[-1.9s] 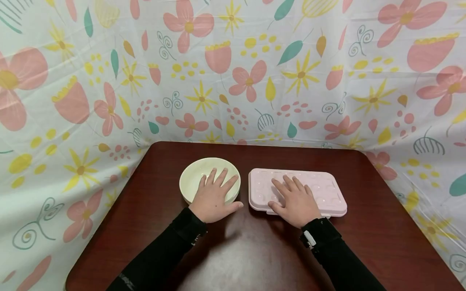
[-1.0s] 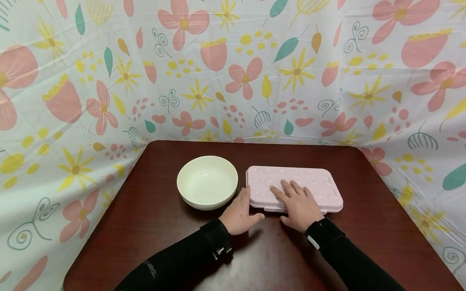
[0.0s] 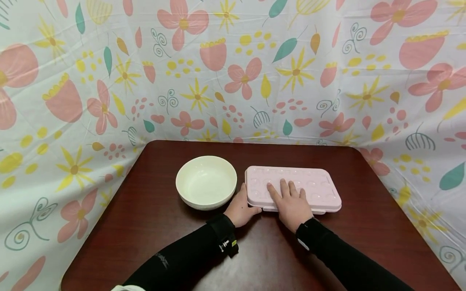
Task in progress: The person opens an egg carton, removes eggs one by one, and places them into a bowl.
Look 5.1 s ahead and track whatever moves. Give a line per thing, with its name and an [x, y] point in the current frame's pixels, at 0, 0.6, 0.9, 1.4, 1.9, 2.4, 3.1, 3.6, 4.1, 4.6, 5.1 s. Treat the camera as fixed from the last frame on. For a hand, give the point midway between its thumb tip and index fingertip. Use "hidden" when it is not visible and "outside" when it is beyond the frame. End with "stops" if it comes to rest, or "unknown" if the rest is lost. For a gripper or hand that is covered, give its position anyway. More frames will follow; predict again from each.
pink plastic egg carton: [292, 188] [293, 189] [293, 189] [293, 189] [294, 187] [295, 184] [292, 183] [291, 173] [288, 170] stops
right hand: [282, 196] [281, 196] [281, 198] [284, 200] [288, 197] [295, 188] [303, 168] [301, 152] [295, 142] [289, 136] [287, 136]

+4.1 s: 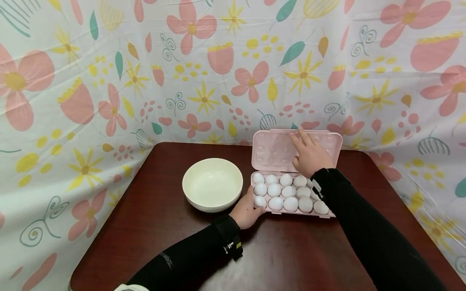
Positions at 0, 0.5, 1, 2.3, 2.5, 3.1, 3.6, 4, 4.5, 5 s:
white egg: [260, 202] [260, 202] [260, 202] [260, 202] [260, 202] [258, 202] [257, 202] [258, 201] [247, 184] [234, 185]
left hand: [264, 195] [264, 196] [264, 195] [264, 196] [265, 196] [265, 198] [263, 190] [256, 187] [254, 186] [243, 184]
right hand: [302, 145] [296, 139] [293, 139] [278, 160] [270, 183] [265, 201] [263, 202] [265, 199] [254, 182] [244, 181]

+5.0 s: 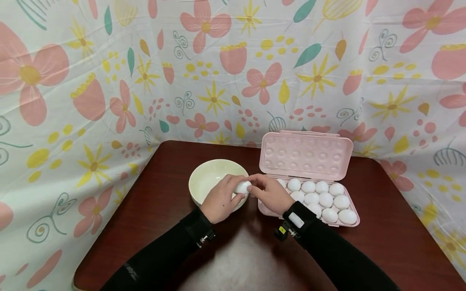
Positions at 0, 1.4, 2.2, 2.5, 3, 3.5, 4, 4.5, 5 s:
white egg: [243, 188] [220, 199] hidden hidden hidden hidden hidden hidden hidden
white egg: [267, 193] [267, 193] [267, 193] [266, 193] [266, 193] [262, 184] [249, 186] [243, 187] [227, 189]
left hand: [252, 187] [227, 198] [250, 190] [254, 193] [255, 192] [258, 190] [258, 186] [253, 186] [238, 189]
right hand: [253, 185] [275, 184] [275, 189] [274, 191] [273, 193] [268, 183] [255, 183] [253, 184] [261, 185]

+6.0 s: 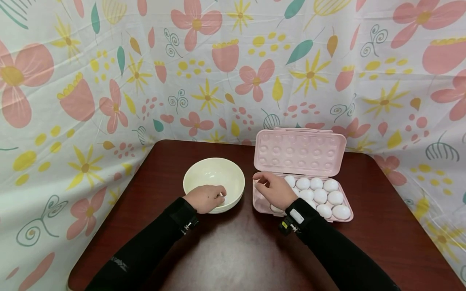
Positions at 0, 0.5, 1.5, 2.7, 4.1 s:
white egg: [259, 179] [259, 179] [258, 179] [235, 172] [201, 195]
left hand: [232, 197] [237, 193] [245, 189] [245, 173] [208, 192]
right hand: [263, 182] [272, 173] [267, 179] [245, 171] [251, 177]

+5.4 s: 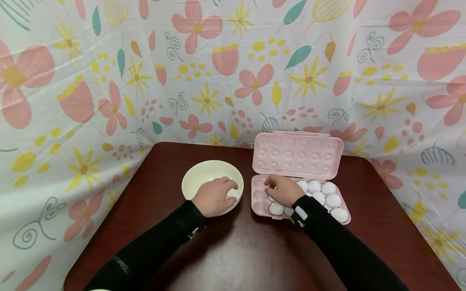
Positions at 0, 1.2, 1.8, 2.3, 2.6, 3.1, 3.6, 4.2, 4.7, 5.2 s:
white egg: [276, 209] [275, 207] [263, 196] [252, 191] [245, 191] [219, 178] [214, 191] stops
left hand: [243, 194] [269, 203] [267, 193] [262, 189] [255, 190] [228, 178] [221, 190] [220, 192] [225, 189] [243, 189]
right hand: [274, 187] [281, 207] [270, 193] [258, 187] [253, 187] [257, 186] [258, 186] [260, 187] [270, 184] [284, 189]

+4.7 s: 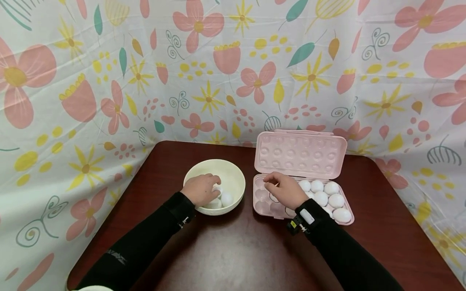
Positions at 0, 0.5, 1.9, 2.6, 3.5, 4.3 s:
white egg: [274, 196] [276, 194] [261, 186] [247, 186] [217, 178] [205, 186]
left hand: [226, 188] [244, 189] [259, 190] [257, 187] [227, 178] [212, 185]
right hand: [272, 183] [286, 189] [267, 186] [254, 184] [247, 182] [253, 185]

